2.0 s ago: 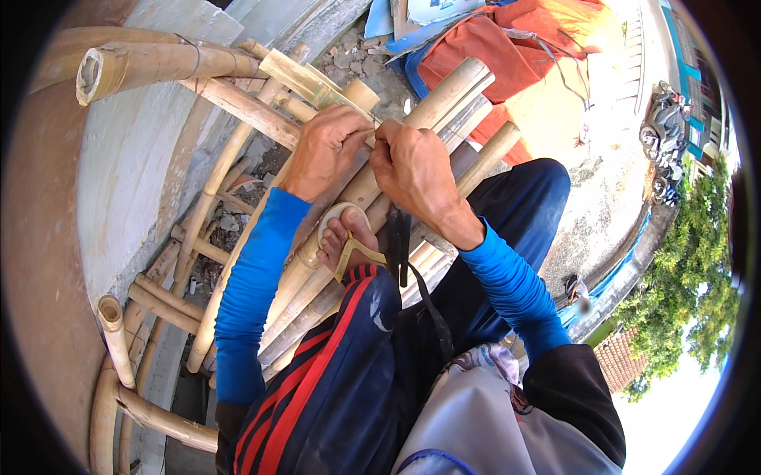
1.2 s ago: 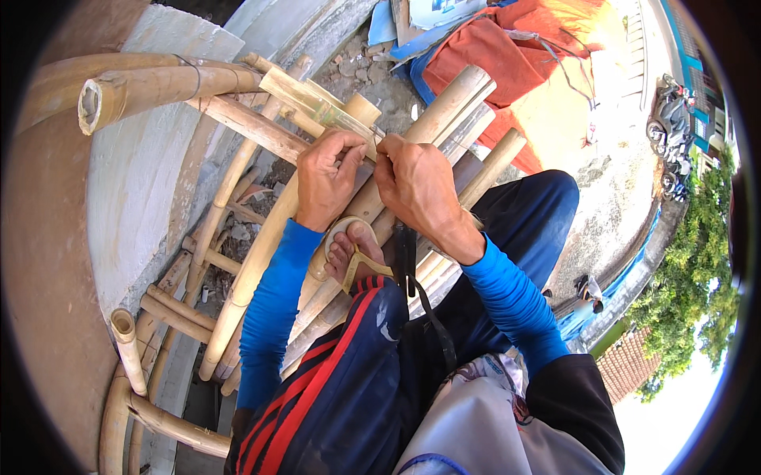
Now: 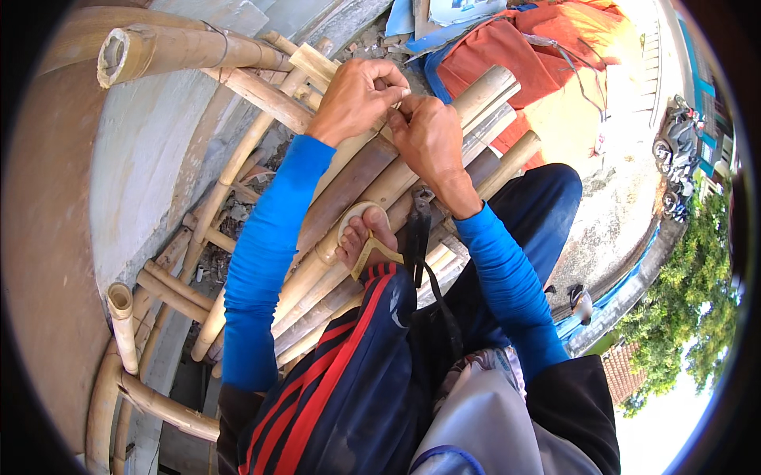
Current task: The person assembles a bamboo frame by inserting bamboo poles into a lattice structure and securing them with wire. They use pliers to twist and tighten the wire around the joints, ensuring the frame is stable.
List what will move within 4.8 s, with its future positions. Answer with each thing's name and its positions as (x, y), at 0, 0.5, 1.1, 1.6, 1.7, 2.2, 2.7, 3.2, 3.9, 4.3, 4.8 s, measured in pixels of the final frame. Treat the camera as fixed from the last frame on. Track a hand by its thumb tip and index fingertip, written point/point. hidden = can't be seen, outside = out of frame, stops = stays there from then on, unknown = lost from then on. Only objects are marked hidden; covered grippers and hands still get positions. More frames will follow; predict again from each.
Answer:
thin tie wire: (398, 104) (391, 113) (393, 128) (395, 119) (392, 120) (387, 123) (388, 121) (384, 121) (388, 119) stops
left hand: (400, 93)/(397, 92) (385, 122)/(390, 105) (384, 122)/(386, 115) (388, 135)/(393, 118) (388, 130)/(390, 117) (383, 126)/(384, 115) (378, 126)/(381, 119) (369, 104)/(364, 102) (402, 86)/(384, 83) (416, 95)/(407, 88) (392, 120)/(369, 136)
right hand: (392, 115)/(404, 122) (395, 108)/(407, 114) (403, 124)/(403, 130) (383, 138)/(375, 144) (393, 149)/(383, 160) (404, 151)/(417, 137) (397, 101)/(407, 110) (398, 114)/(401, 115) (398, 133)/(397, 131) (384, 124)/(384, 125) (413, 254)/(439, 248)

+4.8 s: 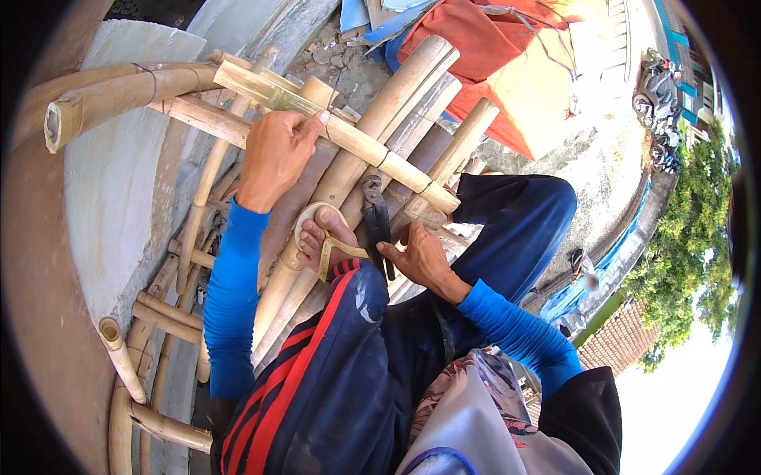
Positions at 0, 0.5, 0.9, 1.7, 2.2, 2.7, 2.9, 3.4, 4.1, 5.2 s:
black-handled pliers: (376, 220) (376, 219) (387, 175) (368, 66) (366, 65) (380, 68) (390, 80) (404, 85) (398, 102) (393, 91)
thin tie wire: (328, 116) (328, 115) (330, 112) (334, 111) (341, 116) (341, 116) (341, 116) (343, 113) (342, 114) (348, 113)
left hand: (325, 115)/(309, 135) (333, 130)/(326, 144) (326, 127)/(327, 102) (366, 141)/(340, 104) (392, 148)/(365, 121) (384, 139)/(368, 117) (384, 135)/(364, 114) (388, 128)/(366, 105) (408, 120)/(403, 118) (316, 50)/(307, 81)
right hand: (381, 246)/(408, 236) (376, 256)/(397, 235) (405, 219)/(418, 203) (476, 66)/(439, 50) (444, 52)/(392, 52) (454, 67)/(390, 56) (459, 76)/(411, 64) (455, 63)/(447, 54) (437, 112)/(476, 102) (437, 93)/(449, 74)

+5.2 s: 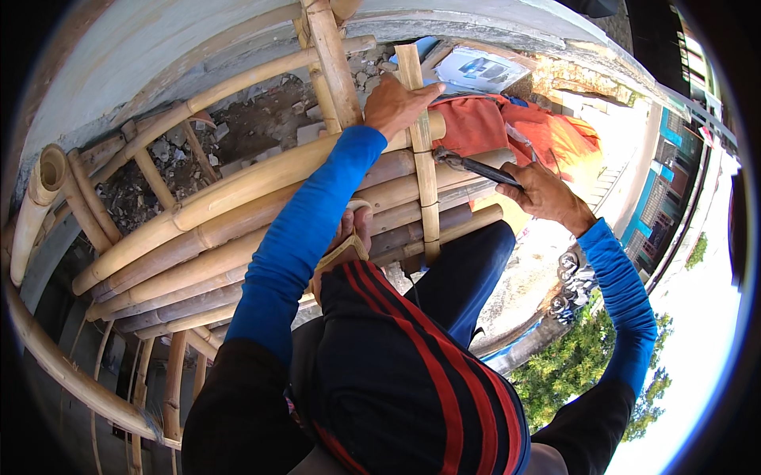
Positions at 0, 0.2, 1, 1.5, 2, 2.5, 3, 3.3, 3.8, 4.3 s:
black-handled pliers: (487, 172) (490, 176) (491, 162) (488, 185) (492, 147) (497, 145) (484, 188) (479, 190) (491, 172) (493, 158)
right hand: (498, 189)/(506, 181) (494, 189)/(509, 201) (517, 178)/(517, 159) (490, 204)/(505, 213) (528, 158)/(520, 136) (537, 153)/(516, 122) (493, 205)/(509, 207) (488, 207)/(501, 212) (512, 203)/(519, 191) (530, 175)/(525, 150)

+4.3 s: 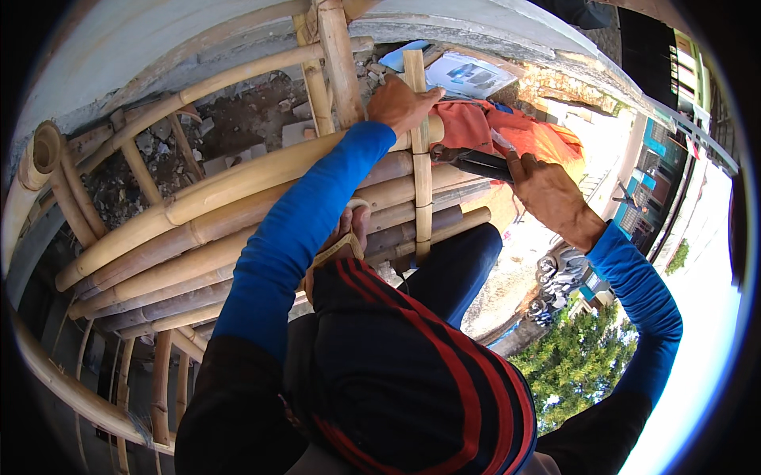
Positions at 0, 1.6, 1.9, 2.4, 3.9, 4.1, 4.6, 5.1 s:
black-handled pliers: (485, 164) (465, 161) (482, 147) (469, 120) (487, 186) (482, 192) stops
left hand: (442, 96)/(391, 90) (427, 133)/(445, 146) (448, 147)/(464, 165) (416, 152)/(421, 144) (434, 122)/(460, 110) (432, 121)/(459, 111) (442, 182)/(444, 191) (463, 170)/(471, 184)
right hand: (519, 181)/(516, 157) (506, 178)/(503, 161) (527, 148)/(523, 131) (505, 90)/(501, 87) (516, 219)/(522, 219) (504, 231)/(507, 231) (501, 220)/(493, 179) (499, 218)/(493, 205)

